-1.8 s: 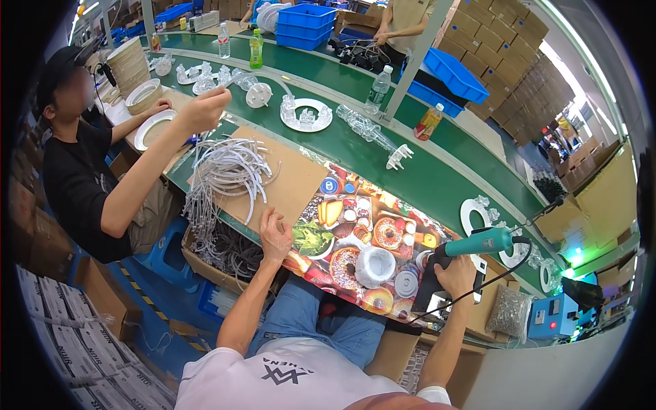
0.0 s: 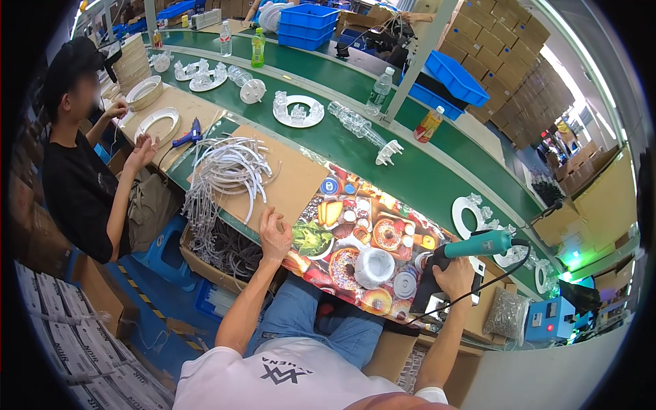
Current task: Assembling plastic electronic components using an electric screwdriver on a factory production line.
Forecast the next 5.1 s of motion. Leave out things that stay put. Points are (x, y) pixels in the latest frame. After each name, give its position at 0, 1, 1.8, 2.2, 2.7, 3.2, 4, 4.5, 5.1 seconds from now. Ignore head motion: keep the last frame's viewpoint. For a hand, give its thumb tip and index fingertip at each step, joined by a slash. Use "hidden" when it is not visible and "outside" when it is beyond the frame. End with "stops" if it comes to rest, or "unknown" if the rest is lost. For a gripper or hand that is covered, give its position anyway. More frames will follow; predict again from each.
left hand: (282, 223)/(279, 217) (282, 223)/(279, 217) (276, 219)/(274, 211) (276, 220)/(274, 214) (279, 222)/(276, 215) (281, 222)/(279, 216) (272, 222)/(272, 215) (250, 218)/(252, 212) (259, 226)/(260, 222)
right hand: (437, 268)/(454, 239) (437, 267)/(457, 236) (443, 265)/(448, 249) (477, 265)/(483, 240) (501, 308)/(515, 285) (504, 309)/(517, 286) (528, 284)/(534, 276) (526, 270)/(528, 262) (511, 254)/(517, 236)

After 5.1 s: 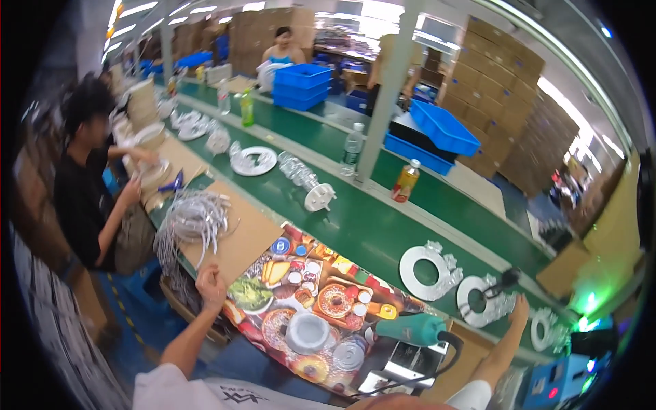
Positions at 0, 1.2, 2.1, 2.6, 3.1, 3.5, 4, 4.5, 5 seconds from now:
clear plastic tower body: (506, 304) (515, 302) (545, 293) outside (195, 400) (236, 354) (233, 340) (224, 320) (212, 312)
left hand: (213, 275)/(214, 271) (214, 276)/(215, 274) (221, 276)/(222, 274) (248, 322)/(251, 311) (236, 327)/(262, 325) (181, 278)/(207, 279) (205, 323)/(218, 306) (204, 321)/(223, 303) (200, 332)/(218, 315)
right hand: (511, 314)/(517, 293) (506, 304)/(507, 289) (573, 270)/(585, 279) unknown

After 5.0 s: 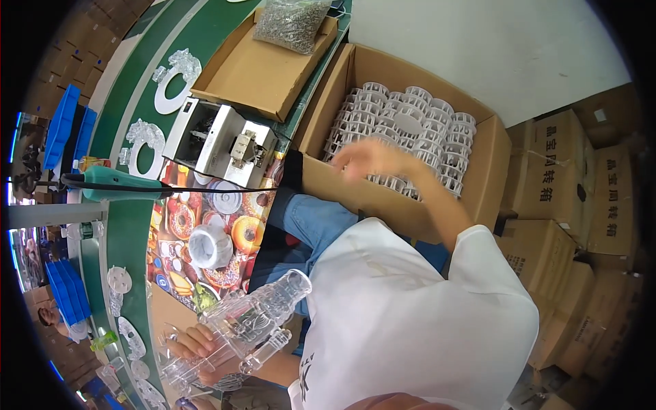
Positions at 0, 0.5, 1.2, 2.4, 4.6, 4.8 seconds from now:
clear plastic tower body: (244, 328) (236, 327) (244, 321) (247, 307) (266, 253) (262, 258)
white plastic disc with pegs: (408, 123) (408, 123) (406, 120) (366, 126) (262, 270) (222, 310)
left hand: (204, 372)/(189, 354) (216, 347)/(198, 339) (235, 319)/(214, 323) (265, 284)/(247, 288) (300, 188)/(292, 184) (297, 192)/(281, 191)
right hand: (355, 173)/(340, 161) (413, 112)/(419, 109) (412, 119)/(416, 117) (387, 100)/(386, 99) (291, 131)/(309, 133) (275, 145)/(289, 141)

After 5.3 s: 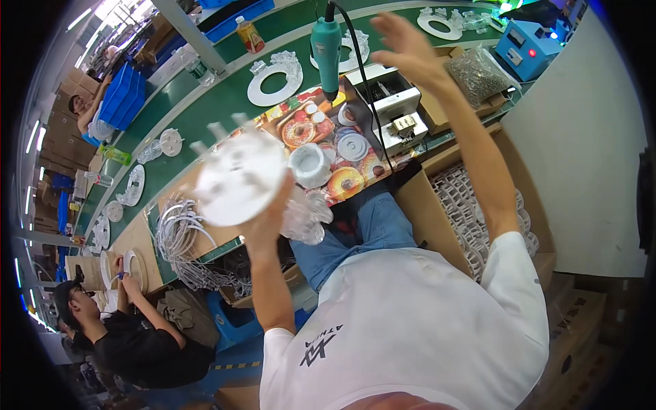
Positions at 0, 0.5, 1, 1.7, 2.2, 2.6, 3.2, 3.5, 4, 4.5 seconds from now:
teal electric screwdriver: (327, 55) (375, 78) (446, 96) (453, 94) outside outside (234, 7) (231, 14) (215, 27) (460, 51)
clear plastic tower body: (297, 210) (282, 143) (307, 148) (309, 152) hidden hidden hidden hidden hidden hidden
white plastic disc with pegs: (241, 177) (216, 131) (258, 130) (262, 134) (302, 128) (307, 119) (308, 118) (307, 119) (302, 117) (291, 112)
left hand: (286, 177)/(264, 163) (260, 107)/(235, 98) (285, 124)/(272, 111) (251, 134)/(264, 109) (256, 125)/(280, 93) (269, 113)/(292, 87) (275, 117)/(293, 90) (269, 117)/(290, 89) (283, 120)/(288, 92) (315, 126)/(260, 101)
right hand: (374, 51)/(378, 18) (350, 90)/(352, 65) (417, 97)/(433, 74) (424, 92)/(439, 59) outside unknown

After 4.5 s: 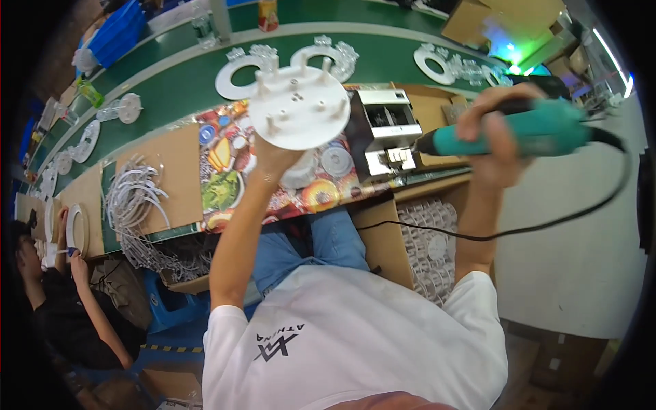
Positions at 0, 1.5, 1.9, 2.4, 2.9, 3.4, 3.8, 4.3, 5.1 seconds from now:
teal electric screwdriver: (507, 131) (458, 147) (448, 149) (457, 148) (450, 145) (460, 155) (526, 116) outside outside
white plastic disc with pegs: (299, 108) (284, 116) (283, 116) (284, 113) (276, 113) (277, 109) (295, 111) (304, 117) (307, 117)
left hand: (316, 130)/(272, 85) (302, 147)/(289, 114) (302, 144)/(294, 115) (301, 138)/(293, 112) (289, 134)/(277, 109) (282, 126)/(277, 103) (314, 133)/(272, 91) (306, 126)/(304, 95) (261, 110)/(301, 94)
right hand: (496, 118)/(507, 85) (434, 137)/(455, 122) (427, 143)/(448, 127) (435, 138)/(457, 122) (426, 137)/(445, 122) (436, 146)/(458, 125) (541, 99)/(549, 60) unknown

